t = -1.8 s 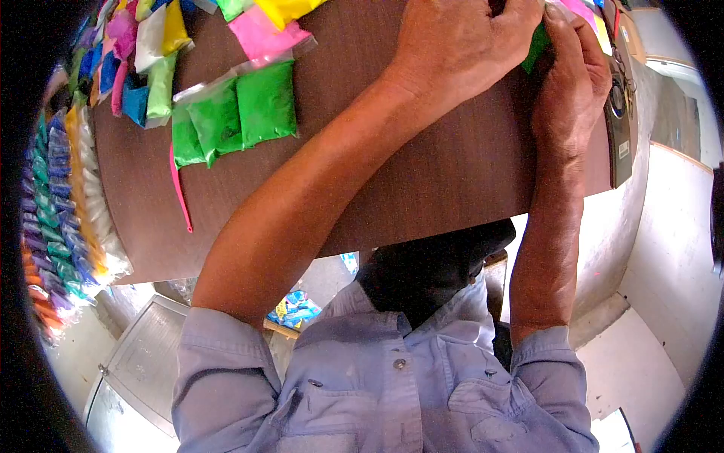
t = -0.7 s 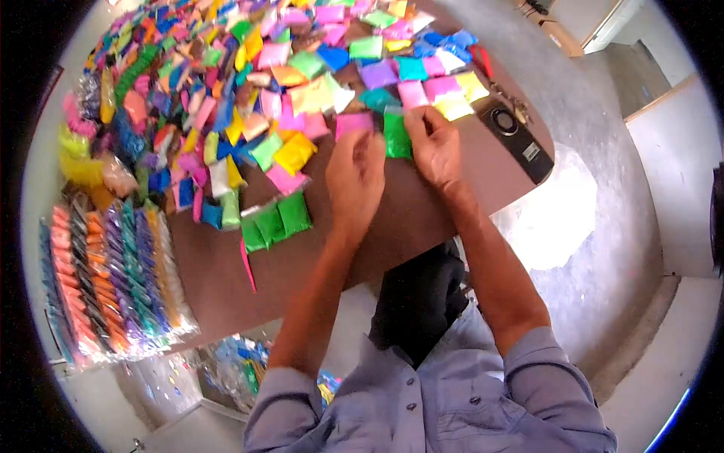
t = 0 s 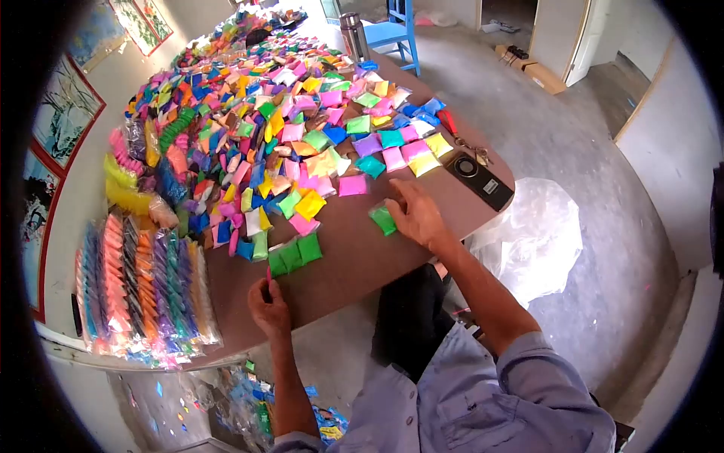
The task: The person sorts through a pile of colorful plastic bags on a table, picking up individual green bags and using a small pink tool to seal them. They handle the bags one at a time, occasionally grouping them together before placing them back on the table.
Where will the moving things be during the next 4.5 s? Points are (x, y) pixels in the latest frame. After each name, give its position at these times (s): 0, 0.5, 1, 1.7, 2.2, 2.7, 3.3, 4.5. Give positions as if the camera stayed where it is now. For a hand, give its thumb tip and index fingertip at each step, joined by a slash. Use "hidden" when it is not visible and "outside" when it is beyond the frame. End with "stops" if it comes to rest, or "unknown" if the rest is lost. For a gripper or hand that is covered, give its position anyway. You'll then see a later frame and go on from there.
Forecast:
small green bag: (384, 219) (380, 223) (392, 239) (398, 234) (401, 234) (400, 233) (397, 230) (396, 228)
thin pink plastic tool: (268, 280) (268, 281) (264, 282) (367, 252) (373, 245) (379, 238) (381, 227) (383, 220)
left hand: (273, 286)/(267, 282) (273, 287)/(270, 285) (265, 290)/(261, 286) (364, 262)/(361, 259) (373, 254)/(373, 246) (377, 243)/(375, 241) (377, 229)/(375, 226) (379, 219)/(377, 217)
right hand: (391, 203)/(392, 186) (383, 240)/(381, 215) (393, 256)/(390, 229) (401, 254)/(402, 237) (404, 250)/(406, 235) stops

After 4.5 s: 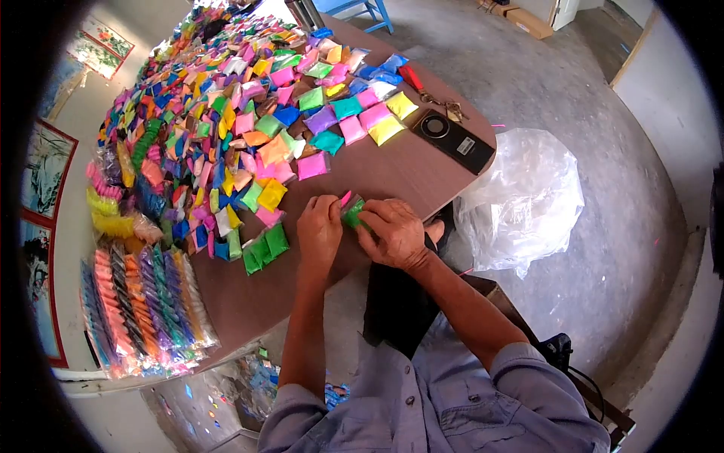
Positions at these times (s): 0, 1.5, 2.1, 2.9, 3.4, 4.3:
small green bag: (353, 212) (356, 214) (357, 215) (357, 216) (355, 229) (353, 231)
thin pink plastic tool: (344, 200) (351, 220) (345, 219) (351, 215) (348, 229) (344, 234)
left hand: (336, 202)/(335, 199) (341, 225)/(338, 222) (338, 225)/(335, 222) (343, 217)/(341, 218) (340, 234)/(338, 231) (340, 242)/(338, 241)

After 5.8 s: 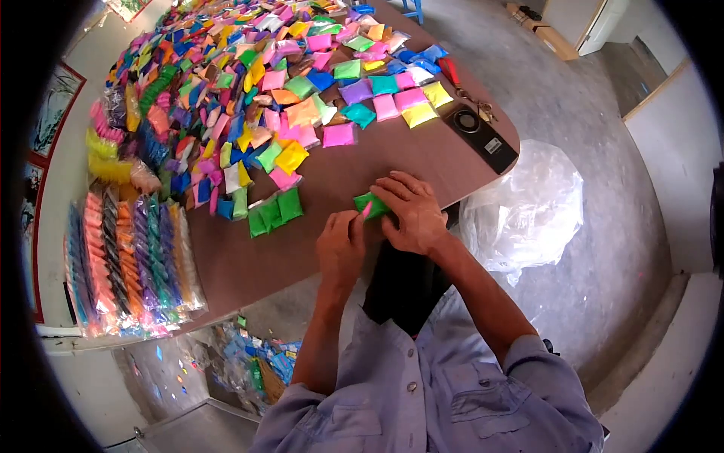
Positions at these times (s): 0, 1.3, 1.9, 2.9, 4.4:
thin pink plastic tool: (365, 211) (364, 207) (371, 197) (344, 201) (243, 228)
left hand: (359, 218)/(356, 215) (356, 214)/(354, 213) (367, 200)/(364, 197) (336, 209)/(332, 205) (239, 235)/(240, 234)
right hand: (389, 215)/(380, 189) (384, 220)/(389, 197) (384, 220)/(389, 197) (386, 203)/(390, 193) (383, 213)/(387, 202)

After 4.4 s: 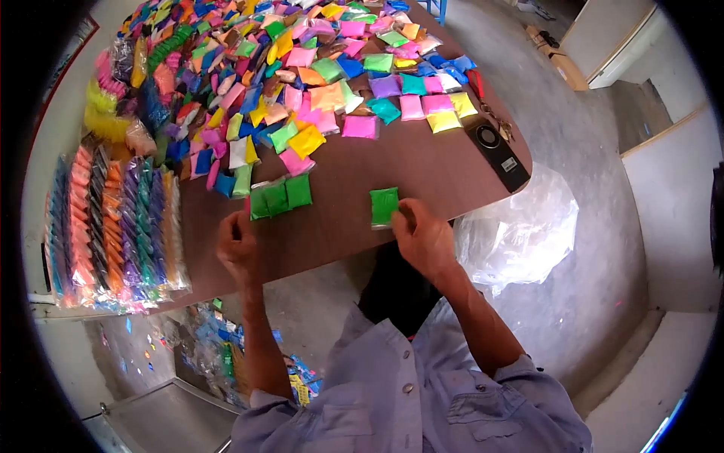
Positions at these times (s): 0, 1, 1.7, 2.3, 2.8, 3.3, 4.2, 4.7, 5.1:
small green bag: (385, 207) (331, 205) (262, 200) stops
thin pink plastic tool: (247, 208) (226, 217) (227, 216) (228, 214) (230, 213) (246, 157) (375, 78) stops
left hand: (241, 216)/(241, 214) (220, 222)/(220, 223) (222, 222)/(221, 222) (222, 221)/(222, 221) (224, 220)/(223, 222) (234, 162)/(235, 163) (328, 93)/(343, 77) (280, 45)/(284, 26) (244, 44)/(238, 28)
right hand: (402, 214)/(406, 204) (334, 214)/(335, 199) (258, 199)/(270, 185) (258, 209)/(264, 201) (274, 188)/(280, 184) (279, 146)/(281, 150) (370, 78)/(376, 94) stops

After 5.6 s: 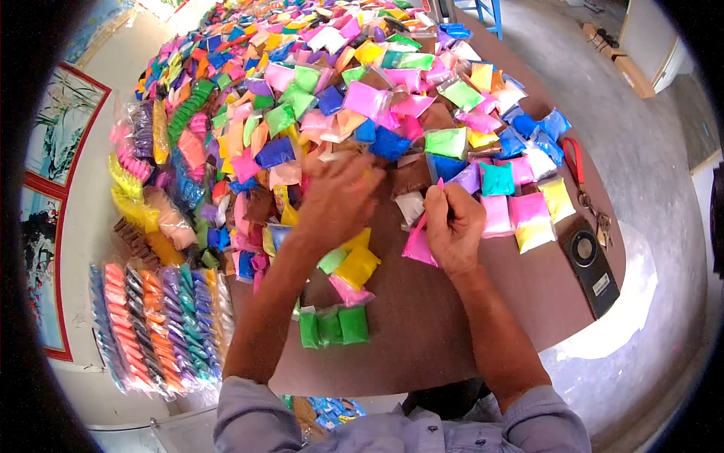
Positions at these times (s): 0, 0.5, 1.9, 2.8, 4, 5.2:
thin pink plastic tool: (440, 187) (440, 187) (436, 186) (435, 188) (415, 371) (421, 402)
small green bag: hidden hidden (249, 107) (257, 105) (391, 395) (405, 415)
left hand: (368, 200)/(380, 173) (297, 125)/(303, 91) (293, 203)/(274, 179) (258, 115)/(251, 100) (407, 395)/(403, 379) (404, 408)/(397, 412)
right hand: (430, 190)/(442, 212) (431, 190)/(438, 209) (428, 188)/(440, 211) (428, 190)/(439, 211) (416, 378)/(413, 370) (415, 409)/(411, 409)

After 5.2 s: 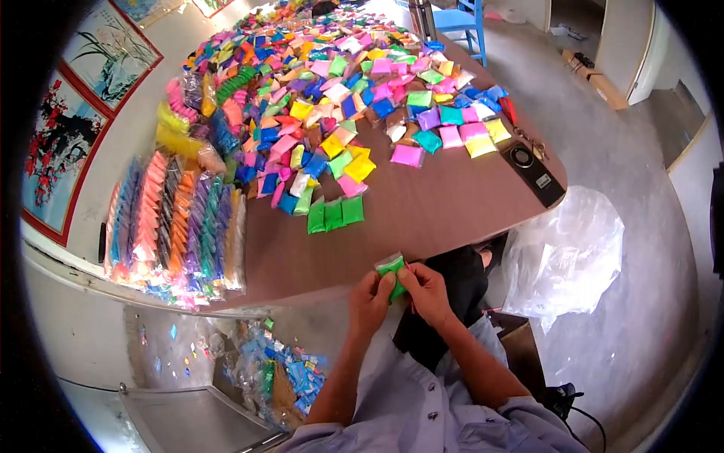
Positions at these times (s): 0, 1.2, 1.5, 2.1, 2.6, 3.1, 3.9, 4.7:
thin pink plastic tool: (405, 267) (420, 307) (418, 294) (412, 268) (411, 269) (413, 268) (414, 269) (410, 279)
small green bag: (391, 275) (403, 284) (403, 284) (403, 286) (402, 287) (404, 285) (405, 291) (404, 302)
left hand: (390, 276)/(384, 289) (393, 278)/(391, 290) (397, 280)/(402, 290) (401, 286)/(407, 297) (401, 288)/(407, 297) (402, 290)/(406, 300) (398, 284)/(398, 300) (391, 283)/(394, 295)

